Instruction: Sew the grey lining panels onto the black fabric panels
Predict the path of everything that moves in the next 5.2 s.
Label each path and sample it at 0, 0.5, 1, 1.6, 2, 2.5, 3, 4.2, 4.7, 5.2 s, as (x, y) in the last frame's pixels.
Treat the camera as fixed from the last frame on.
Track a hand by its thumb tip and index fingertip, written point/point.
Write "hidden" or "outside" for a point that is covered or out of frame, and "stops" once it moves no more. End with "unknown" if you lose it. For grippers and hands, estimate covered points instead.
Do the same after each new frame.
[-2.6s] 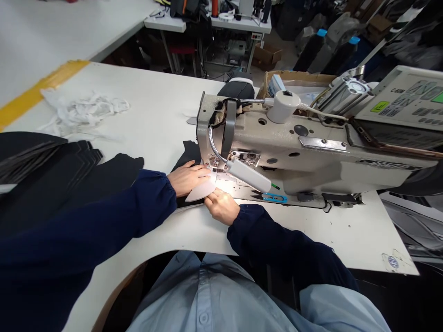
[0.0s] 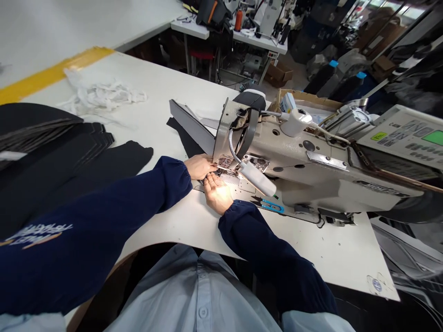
grey and black fabric panel: (194, 136) (191, 144) (184, 155) (179, 163) (174, 199) (171, 204) (171, 203) (123, 187) hidden hidden
blue thread snips: (269, 206) (269, 206) (269, 206) (264, 208) (191, 213) (174, 221) (173, 223) (209, 215) hidden hidden
left hand: (211, 173)/(213, 172) (213, 181)/(213, 170) (194, 193)/(197, 196) (188, 192)/(198, 179) (165, 225)/(185, 211) (162, 240)/(184, 225) (166, 242)/(184, 230) (105, 188)/(128, 179) unknown
right hand: (207, 188)/(202, 179) (211, 191)/(206, 193) (249, 208)/(245, 199) (265, 208)/(262, 202) (195, 218)/(189, 198) (171, 228)/(183, 212) (169, 231)/(182, 214) (208, 206)/(204, 211) unknown

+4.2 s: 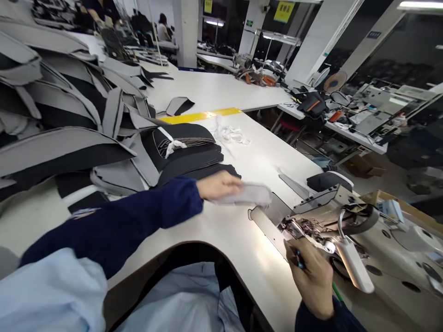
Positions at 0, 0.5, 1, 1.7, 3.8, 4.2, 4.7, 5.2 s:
grey lining panel: hidden hidden hidden hidden hidden hidden (179, 126) (237, 186)
black fabric strip: hidden hidden hidden hidden hidden (204, 195) (208, 196) (219, 219)
blue thread snips: (298, 256) hidden hidden hidden hidden hidden hidden (346, 328)
white cloth tie: (173, 145) (173, 145) (171, 145) (170, 145) outside hidden hidden hidden

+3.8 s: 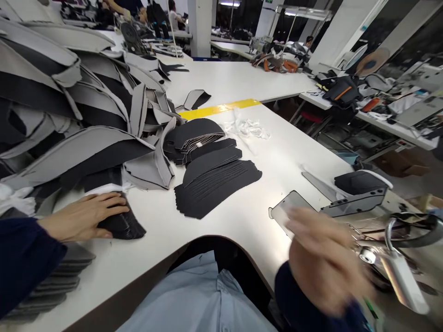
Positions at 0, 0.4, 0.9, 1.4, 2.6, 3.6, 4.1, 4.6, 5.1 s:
grey lining panel: hidden hidden (199, 120) (259, 183) (274, 205) (276, 204) (281, 204) (281, 203) (288, 202)
black fabric strip: hidden (224, 190) (227, 191) (239, 215) (235, 236) (243, 237) (263, 247) (268, 255) (272, 247)
left hand: (107, 225)/(128, 210) (189, 153)/(192, 144) (194, 122)/(191, 121) (251, 166)/(262, 162) (285, 227)/(291, 229) (286, 227)/(293, 231) (283, 223)/(294, 225) (294, 225)/(298, 220) (289, 215)/(297, 220)
right hand: (269, 238)/(260, 223) (233, 196)/(228, 189) (231, 198)/(229, 191) (254, 220)/(252, 220) (261, 231)/(255, 226) (263, 232)/(258, 224) (278, 242)/(275, 232) (282, 251)/(283, 238) (285, 251)/(287, 236)

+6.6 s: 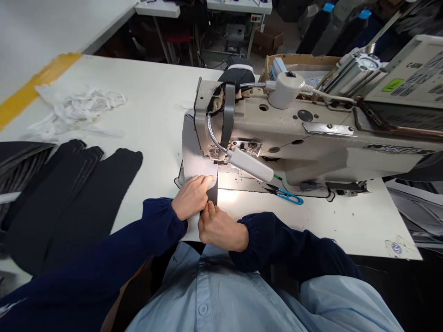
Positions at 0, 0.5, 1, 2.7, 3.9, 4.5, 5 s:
grey lining panel: (195, 163) (195, 157) (193, 144) (188, 130) (148, 186) (149, 189) (140, 187)
black fabric strip: (213, 194) (210, 195) (209, 183) hidden (204, 215) (206, 215) (184, 224)
blue thread snips: (287, 196) (287, 196) (287, 196) (287, 196) hidden (211, 216) (234, 212)
left hand: (200, 192)/(212, 183) (199, 186)/(210, 191) (203, 177)/(212, 181) (206, 159)/(213, 154) (201, 203)/(204, 205) (201, 202)/(206, 203) (197, 204)/(188, 210)
right hand: (206, 220)/(201, 215) (199, 216)/(195, 208) (202, 200)/(198, 193) (260, 176)/(252, 175) unknown

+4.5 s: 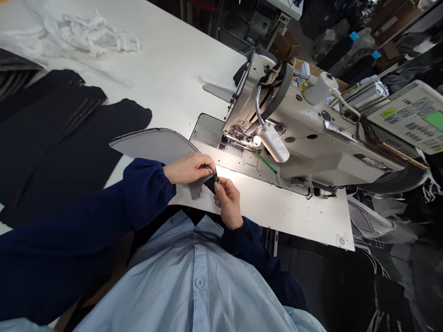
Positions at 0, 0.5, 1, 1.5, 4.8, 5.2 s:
grey lining panel: (158, 148) (149, 143) (148, 132) stops
black fabric strip: (210, 184) (188, 189) hidden hidden hidden hidden
blue thread snips: (217, 185) (235, 188) (251, 158) (261, 161) hidden hidden
metal bobbin cover slide plate: (235, 152) (235, 152) (237, 155) (249, 157) hidden hidden
left hand: (209, 172)/(212, 175) (205, 173)/(193, 177) (237, 173)/(237, 156) (251, 182)/(252, 163) (216, 173)/(218, 170) (214, 172)/(218, 168)
right hand: (216, 183)/(213, 182) (234, 180)/(230, 179) (250, 158)/(249, 158) (260, 165)/(263, 160) (231, 148)/(234, 149) (231, 148)/(233, 152)

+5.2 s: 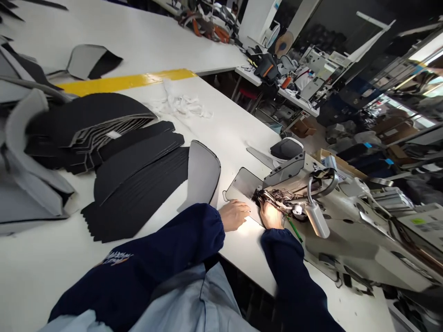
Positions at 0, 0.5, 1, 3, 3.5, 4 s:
blue thread snips: hidden hidden (271, 234) (309, 245) stops
small metal bobbin: hidden (263, 210) (261, 229) (256, 244) (243, 240) (237, 227)
length of black thread: hidden hidden hidden (314, 307) (305, 295) hidden
left hand: (244, 220)/(247, 217) (246, 212)/(253, 211) (257, 225)/(261, 228) (252, 243)/(255, 245) (241, 239)/(241, 239) (238, 227)/(234, 223)
right hand: (262, 201)/(261, 205) (261, 213)/(258, 212) (268, 234)/(270, 227) unknown

